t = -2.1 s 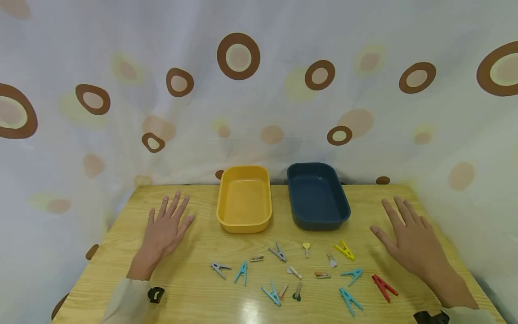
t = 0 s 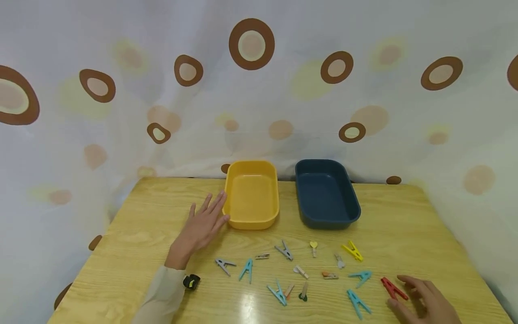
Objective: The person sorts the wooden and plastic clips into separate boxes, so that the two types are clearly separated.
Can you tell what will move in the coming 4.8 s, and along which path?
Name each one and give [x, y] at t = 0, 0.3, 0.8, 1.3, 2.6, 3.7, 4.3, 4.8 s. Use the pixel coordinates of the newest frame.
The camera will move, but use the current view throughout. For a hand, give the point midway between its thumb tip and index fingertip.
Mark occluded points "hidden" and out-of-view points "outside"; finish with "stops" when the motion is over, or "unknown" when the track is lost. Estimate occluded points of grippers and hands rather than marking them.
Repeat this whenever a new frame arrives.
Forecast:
red plastic clothespin: [393, 288] [393, 288] [389, 286] [378, 276] [321, 237] [281, 212] [257, 203] [248, 199]
right hand: [392, 279] [394, 288] [394, 285] [383, 275] [330, 239] [293, 215] [269, 205] [260, 200]

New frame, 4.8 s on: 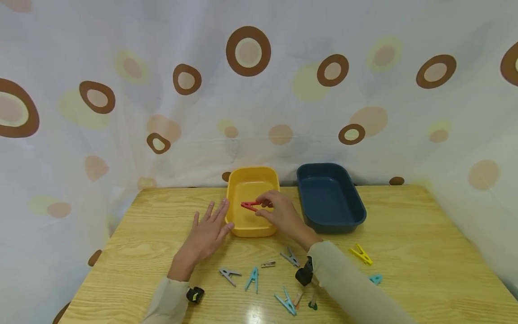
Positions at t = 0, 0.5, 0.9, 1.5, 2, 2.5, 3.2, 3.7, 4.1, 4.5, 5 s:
red plastic clothespin: [250, 205] [247, 194] [245, 185] [245, 183] [244, 191] stops
right hand: [262, 206] [259, 194] [257, 186] [256, 184] [254, 184] [255, 186] [259, 197] [259, 225] [251, 243] [240, 263] [237, 275]

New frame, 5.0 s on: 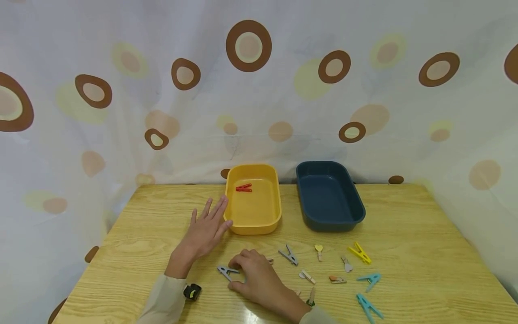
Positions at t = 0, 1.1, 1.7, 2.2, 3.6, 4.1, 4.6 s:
gray plastic clothespin: [227, 272] [240, 246] [249, 229] [261, 210] [258, 186] stops
right hand: [235, 273] [253, 245] [263, 230] [272, 209] [268, 185] stops

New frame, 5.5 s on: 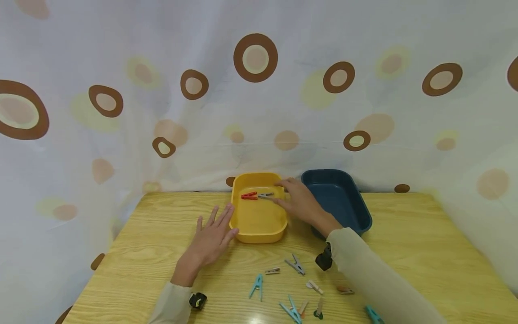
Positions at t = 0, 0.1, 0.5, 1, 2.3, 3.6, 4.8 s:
yellow plastic clothespin: hidden hidden hidden hidden [368, 260] [358, 253] [317, 222]
right hand: [278, 191] [280, 193] [291, 200] [313, 220] [368, 255] [363, 253] [324, 225]

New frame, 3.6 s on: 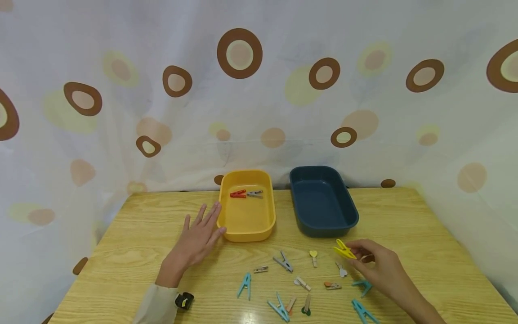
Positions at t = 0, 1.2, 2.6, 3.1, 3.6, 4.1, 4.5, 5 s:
yellow plastic clothespin: [344, 249] [304, 220] [252, 204] [242, 199] [239, 199] [237, 200] stops
right hand: [349, 249] [311, 223] [261, 204] [252, 199] [250, 198] stops

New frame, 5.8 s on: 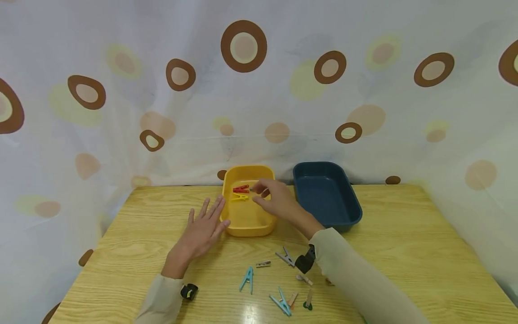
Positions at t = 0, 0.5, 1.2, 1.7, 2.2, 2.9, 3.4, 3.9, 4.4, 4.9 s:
light blue plastic clothespin: [371, 279] [371, 279] [371, 279] [371, 279] [371, 279] [371, 279] [370, 281] [367, 276] [355, 270] [343, 265]
right hand: [258, 194] [274, 206] [301, 224] [329, 240] [357, 255] [366, 270] [370, 273] [368, 270] [358, 265] [346, 261]

